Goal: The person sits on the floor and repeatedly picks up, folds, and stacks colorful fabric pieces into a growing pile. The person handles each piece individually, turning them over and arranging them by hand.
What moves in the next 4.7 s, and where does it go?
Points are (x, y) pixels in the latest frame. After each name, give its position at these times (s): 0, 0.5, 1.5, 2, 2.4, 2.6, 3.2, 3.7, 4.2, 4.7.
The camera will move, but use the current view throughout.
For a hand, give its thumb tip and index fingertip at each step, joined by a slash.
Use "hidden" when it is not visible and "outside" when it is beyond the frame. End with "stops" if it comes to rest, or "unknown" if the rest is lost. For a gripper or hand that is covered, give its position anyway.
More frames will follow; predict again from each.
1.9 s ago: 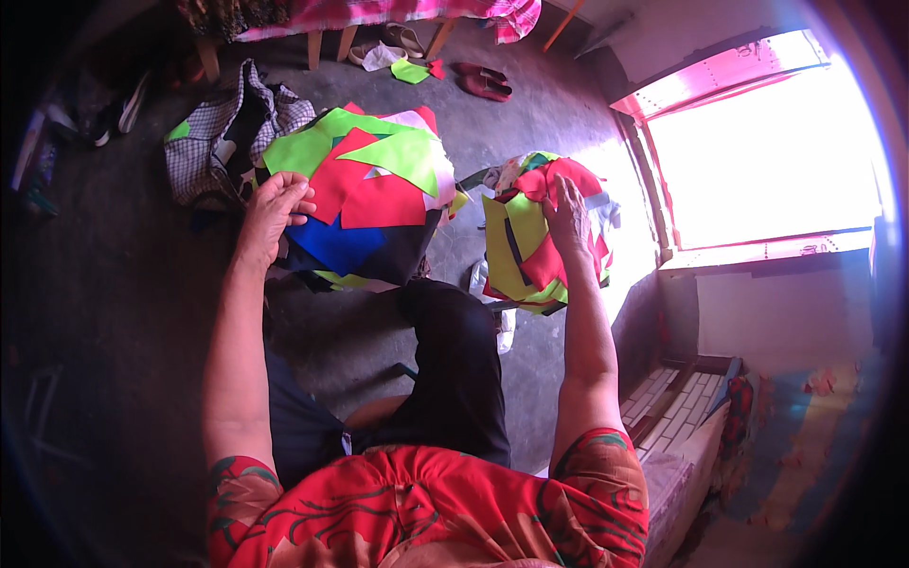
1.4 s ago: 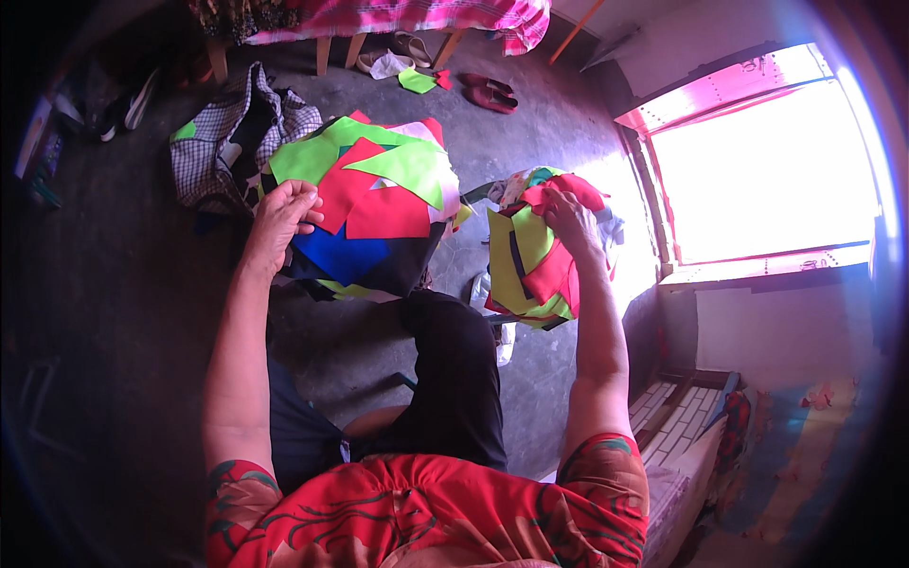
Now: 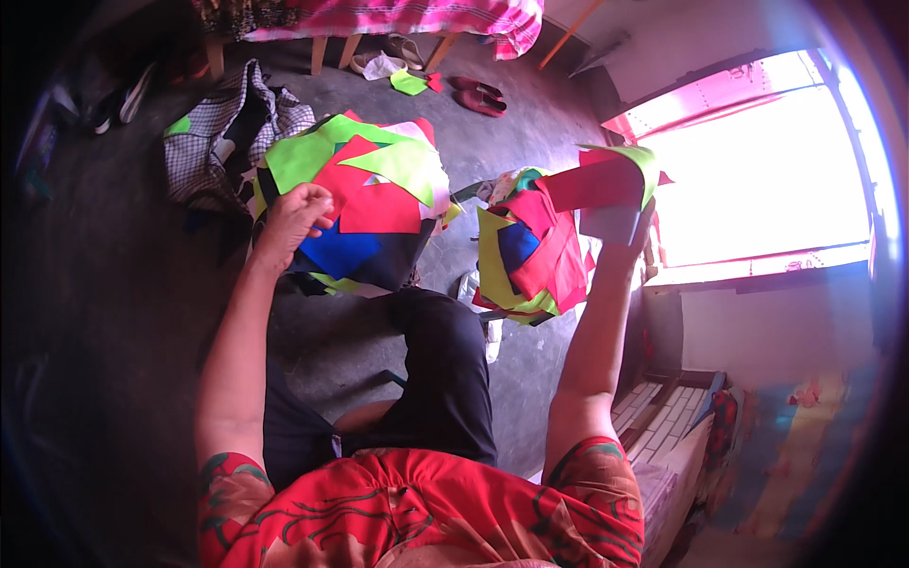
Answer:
lime green fabric piece: (641, 165) (380, 200) (347, 184) (324, 165) (261, 149) (252, 156) (297, 193) (291, 189) (278, 186) (278, 186)
light grey fabric piece: (611, 223) (398, 270) (358, 254) (364, 254) (388, 245) (404, 241) (425, 238) (412, 242) (383, 252) (374, 251)
long red fabric strip: (592, 185) (366, 259) (384, 195) (358, 219) (368, 218) (384, 207) (415, 201) (399, 205) (362, 217) (352, 221)
left hand: (331, 198)/(332, 200) (376, 246)/(382, 199) (321, 174)/(343, 165) (299, 165)/(330, 155) (235, 149)/(257, 138) (230, 153)/(239, 141) (289, 208)/(283, 192) (309, 237)/(320, 210) (342, 201)/(345, 190) (350, 222)/(354, 198)
right hand: (648, 195)/(633, 172) (422, 201)/(408, 188) (357, 204)/(366, 177) (367, 198)/(365, 180) (398, 192)/(395, 176) (419, 189)/(408, 171) (445, 190)/(437, 173) (430, 191)/(419, 173) (385, 194)/(379, 176) (387, 186)/(374, 180)

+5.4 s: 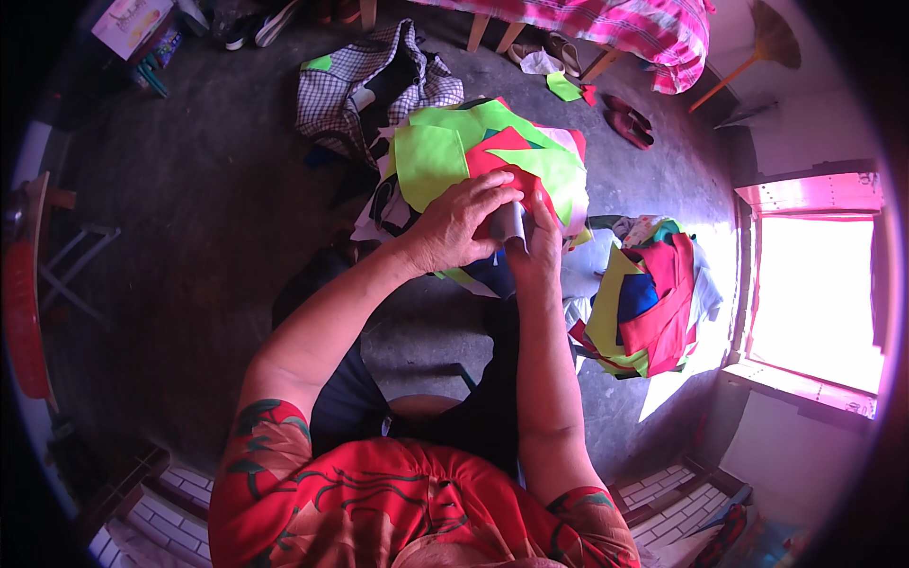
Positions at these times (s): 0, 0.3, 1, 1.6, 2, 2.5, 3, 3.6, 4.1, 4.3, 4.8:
light grey fabric piece: (508, 223) (498, 228) (461, 176) (449, 136) (492, 176) (494, 174) (494, 183) stops
long red fabric strip: (523, 189) (522, 193) (521, 208) (456, 272) (455, 277) (467, 273) (500, 234) (496, 219) (494, 194) (501, 189) (501, 159)
left hand: (500, 247)/(520, 196) (491, 231)/(512, 204) (443, 141)/(455, 130) (424, 105)/(433, 99) (484, 142)/(482, 125) (484, 145)/(480, 100) (490, 167)/(501, 176) (496, 217)/(509, 188) (470, 176)/(478, 143) (461, 169)/(472, 138) (462, 153)/(468, 120)
right hand: (544, 191)/(528, 181) (534, 190)/(513, 182) (563, 195)/(548, 179) (469, 255)/(451, 229) (457, 274)/(437, 253) (475, 268)/(454, 245) (545, 206)/(511, 191) (569, 200)/(544, 180) (572, 203)/(551, 182) (573, 203)/(550, 182) (557, 204)/(546, 194)

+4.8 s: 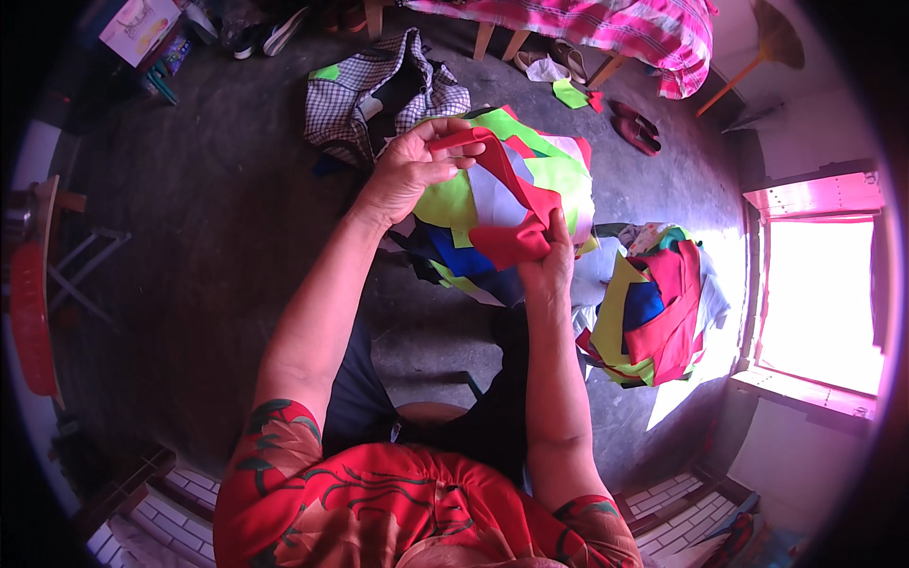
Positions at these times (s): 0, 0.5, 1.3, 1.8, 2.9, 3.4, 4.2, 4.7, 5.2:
long red fabric strip: (504, 168) (481, 155) (535, 161) (646, 117) (514, 148) stops
small red fabric piece: (508, 243) (507, 246) (417, 313) (413, 311) (482, 249) (502, 239) (533, 229) (543, 220) (529, 216)
left hand: (463, 164)/(469, 130) (433, 125)/(434, 121) (547, 127)/(539, 125) (656, 80)/(645, 73) (448, 194)/(459, 201) (498, 250)/(513, 220) (484, 245)/(488, 231) (486, 243)/(490, 234) (493, 224)/(494, 235)
right hand: (561, 212)/(550, 202) (549, 213)/(539, 202) (398, 279)/(397, 284) (395, 271)/(396, 277) (513, 212)/(509, 208) (543, 209)/(549, 200) (554, 230)/(561, 209) (506, 242)/(525, 232) (532, 225)/(535, 225)

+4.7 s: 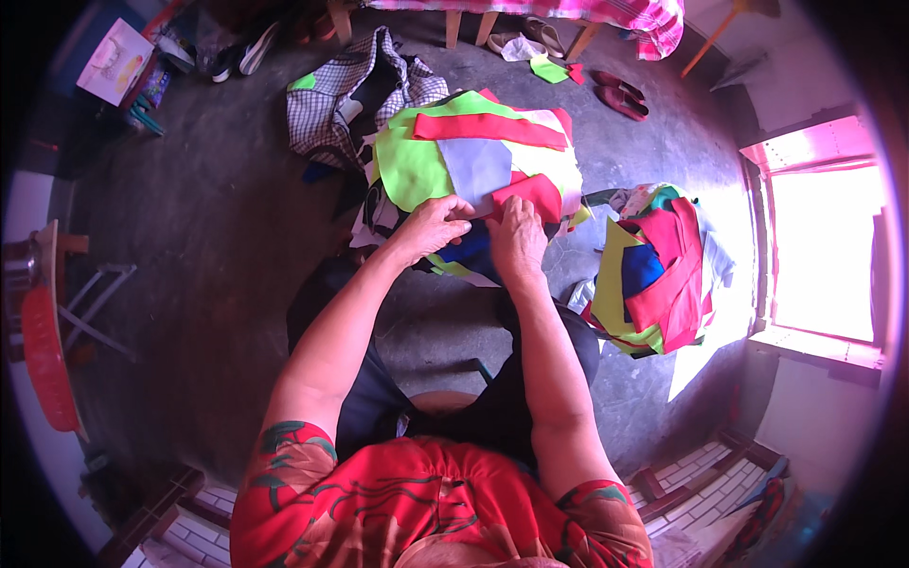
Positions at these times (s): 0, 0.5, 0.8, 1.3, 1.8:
small red fabric piece: (528, 196) (511, 193) (480, 213) (464, 223) (456, 224)
left hand: (471, 226)/(475, 216) (474, 205)/(478, 216) (466, 198)/(465, 204) (434, 215)/(432, 195) (440, 204)/(442, 198)
right hand: (493, 223)/(511, 210) (514, 202)/(518, 201) (468, 246)/(472, 238) (468, 234)/(472, 234) (463, 239)/(472, 231)

